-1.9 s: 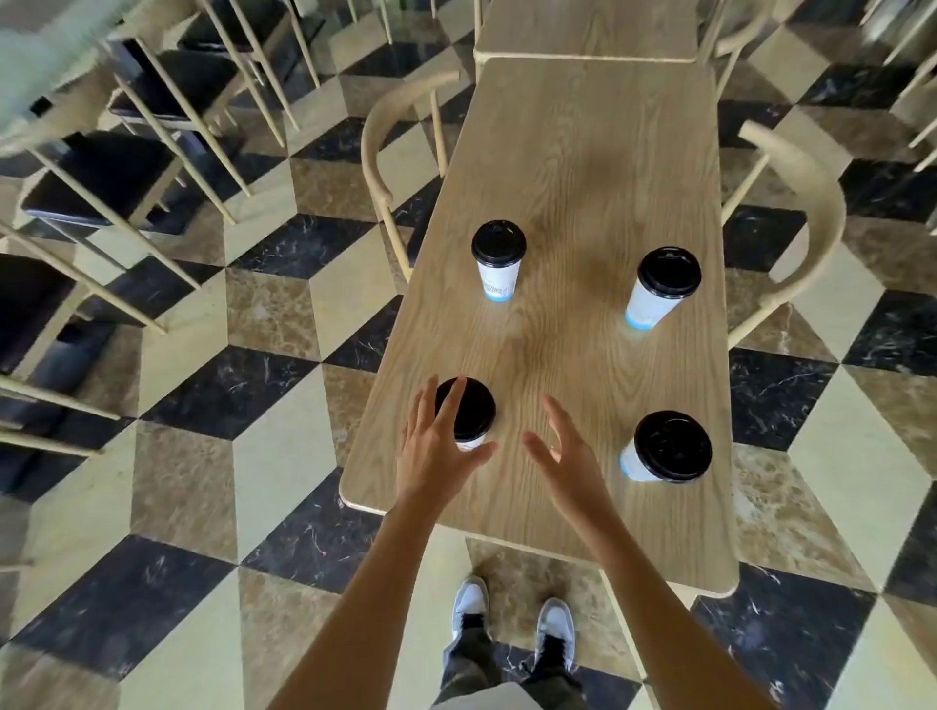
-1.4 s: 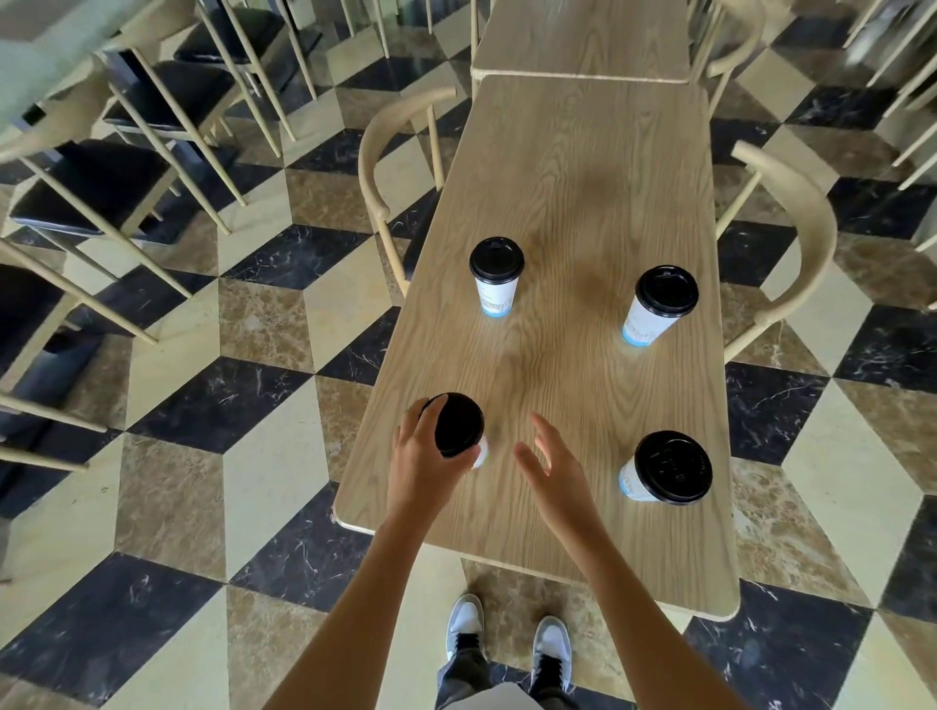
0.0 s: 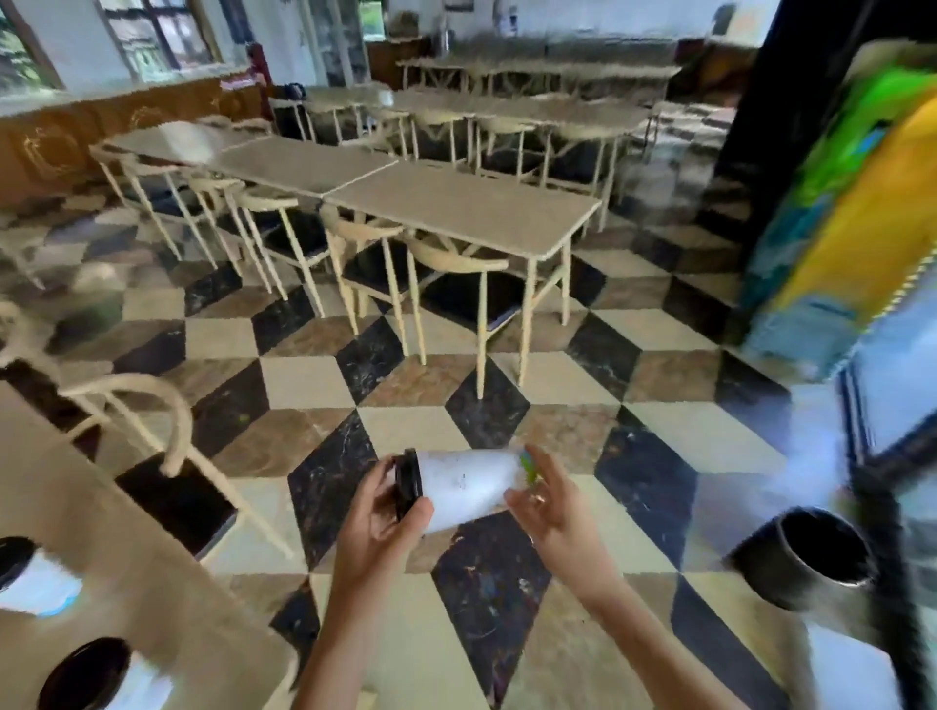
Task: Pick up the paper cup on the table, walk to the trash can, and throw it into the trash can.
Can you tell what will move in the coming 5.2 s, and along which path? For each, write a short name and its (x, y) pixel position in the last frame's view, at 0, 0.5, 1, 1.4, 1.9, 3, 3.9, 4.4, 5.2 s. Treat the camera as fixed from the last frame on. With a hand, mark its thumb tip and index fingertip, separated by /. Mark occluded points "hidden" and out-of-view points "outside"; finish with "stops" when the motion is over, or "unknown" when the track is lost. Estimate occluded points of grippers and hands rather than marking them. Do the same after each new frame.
white paper cup with black lid and green mark: (463, 487) (752, 440) (908, 452) outside (855, 537) (807, 559) stops
left hand: (435, 497)/(404, 459) (753, 413)/(743, 378) (917, 408)/(916, 381) outside (872, 495)/(871, 485) (879, 464)/(866, 453) outside/(919, 149) (692, 236)/(640, 199) outside
right hand: (510, 490)/(521, 445) (800, 456)/(829, 438) outside outside (914, 529)/(924, 536) (920, 496)/outside outside (753, 196)/(736, 150) outside

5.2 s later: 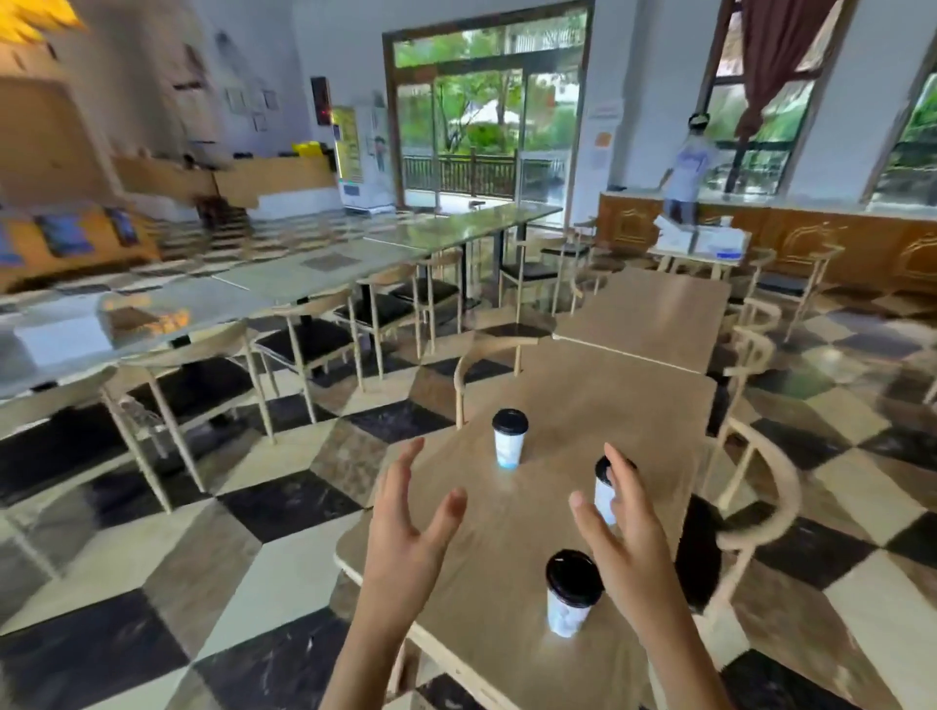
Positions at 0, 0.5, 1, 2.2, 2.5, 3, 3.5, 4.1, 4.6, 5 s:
white paper cup with black lid and blue base: (509, 438) (509, 438) (509, 438) (605, 434) (828, 632) hidden hidden hidden hidden hidden
left hand: (463, 487)/(424, 436) (491, 415)/(474, 386) (512, 420)/(503, 396) (584, 397)/(586, 378) (791, 578)/(807, 539) unknown
right hand: (577, 496)/(604, 442) (552, 413)/(570, 397) (531, 412)/(551, 407) (615, 434)/(643, 433) (857, 669)/outside unknown

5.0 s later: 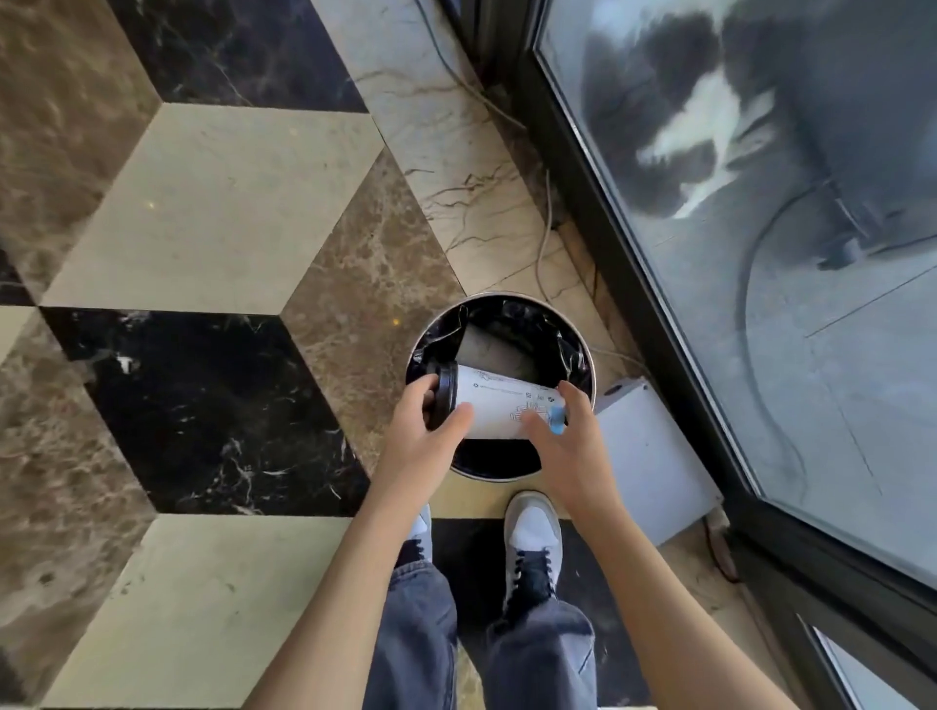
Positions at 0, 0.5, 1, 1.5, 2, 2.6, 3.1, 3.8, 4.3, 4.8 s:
left hand: (469, 405)/(444, 373) (410, 387)/(374, 333) unknown
right hand: (530, 410)/(560, 379) (560, 387)/(600, 329) unknown

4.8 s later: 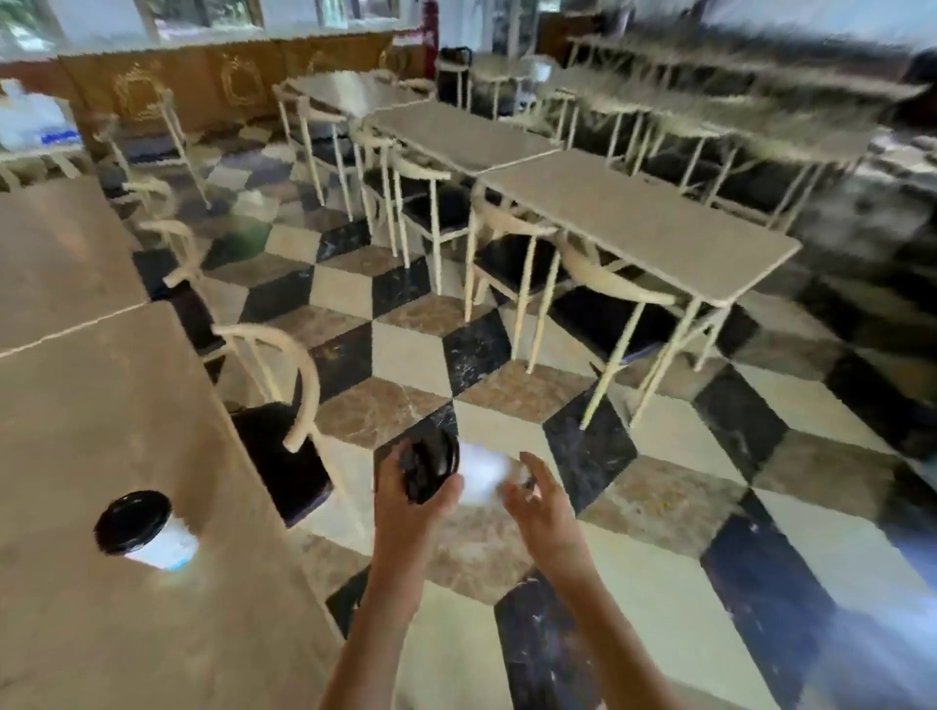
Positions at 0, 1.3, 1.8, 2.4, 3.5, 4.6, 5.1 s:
white paper cup with black lid and dark print: (461, 471) outside outside outside outside stops
left hand: (467, 481)/(427, 440) outside outside outside outside outside (198, 607)/(81, 610)
right hand: (500, 483)/(514, 455) outside outside outside outside outside/(657, 567) (272, 507)/(272, 442)

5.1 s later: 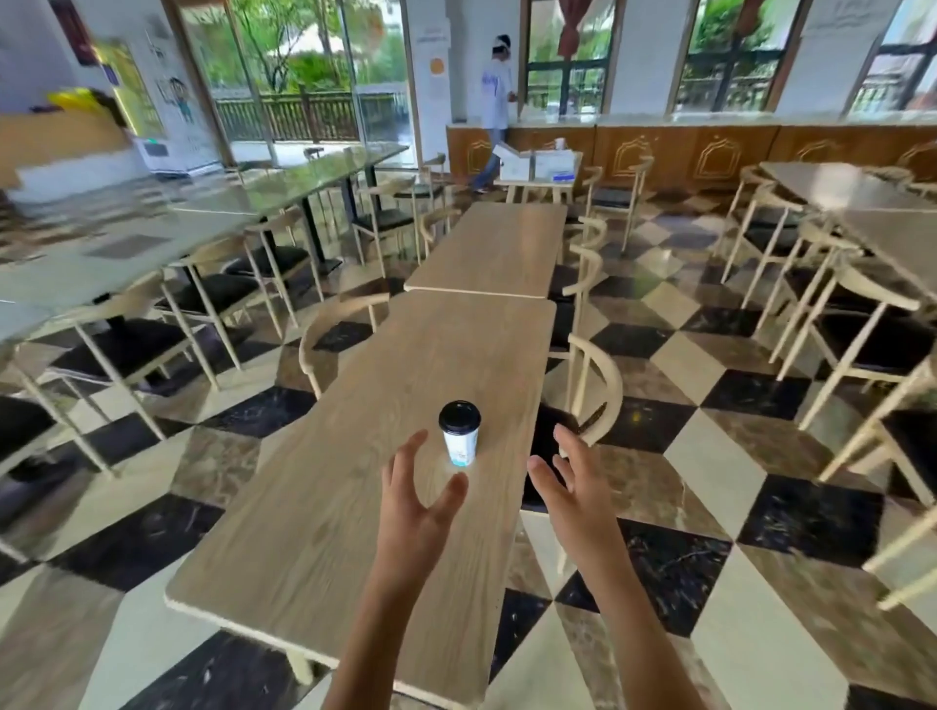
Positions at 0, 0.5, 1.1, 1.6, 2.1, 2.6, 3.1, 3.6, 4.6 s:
white paper cup with black lid and blue base: (460, 433) (460, 433) (466, 429) (478, 431) (646, 534) hidden hidden hidden hidden
left hand: (463, 473)/(427, 427) (452, 419)/(436, 391) (475, 427)/(453, 395) (481, 421)/(465, 395) (629, 500)/(625, 477) unknown
right hand: (530, 455)/(555, 420) (492, 401)/(516, 388) (482, 403)/(505, 399) (498, 420)/(519, 416) (659, 550)/(696, 557) unknown

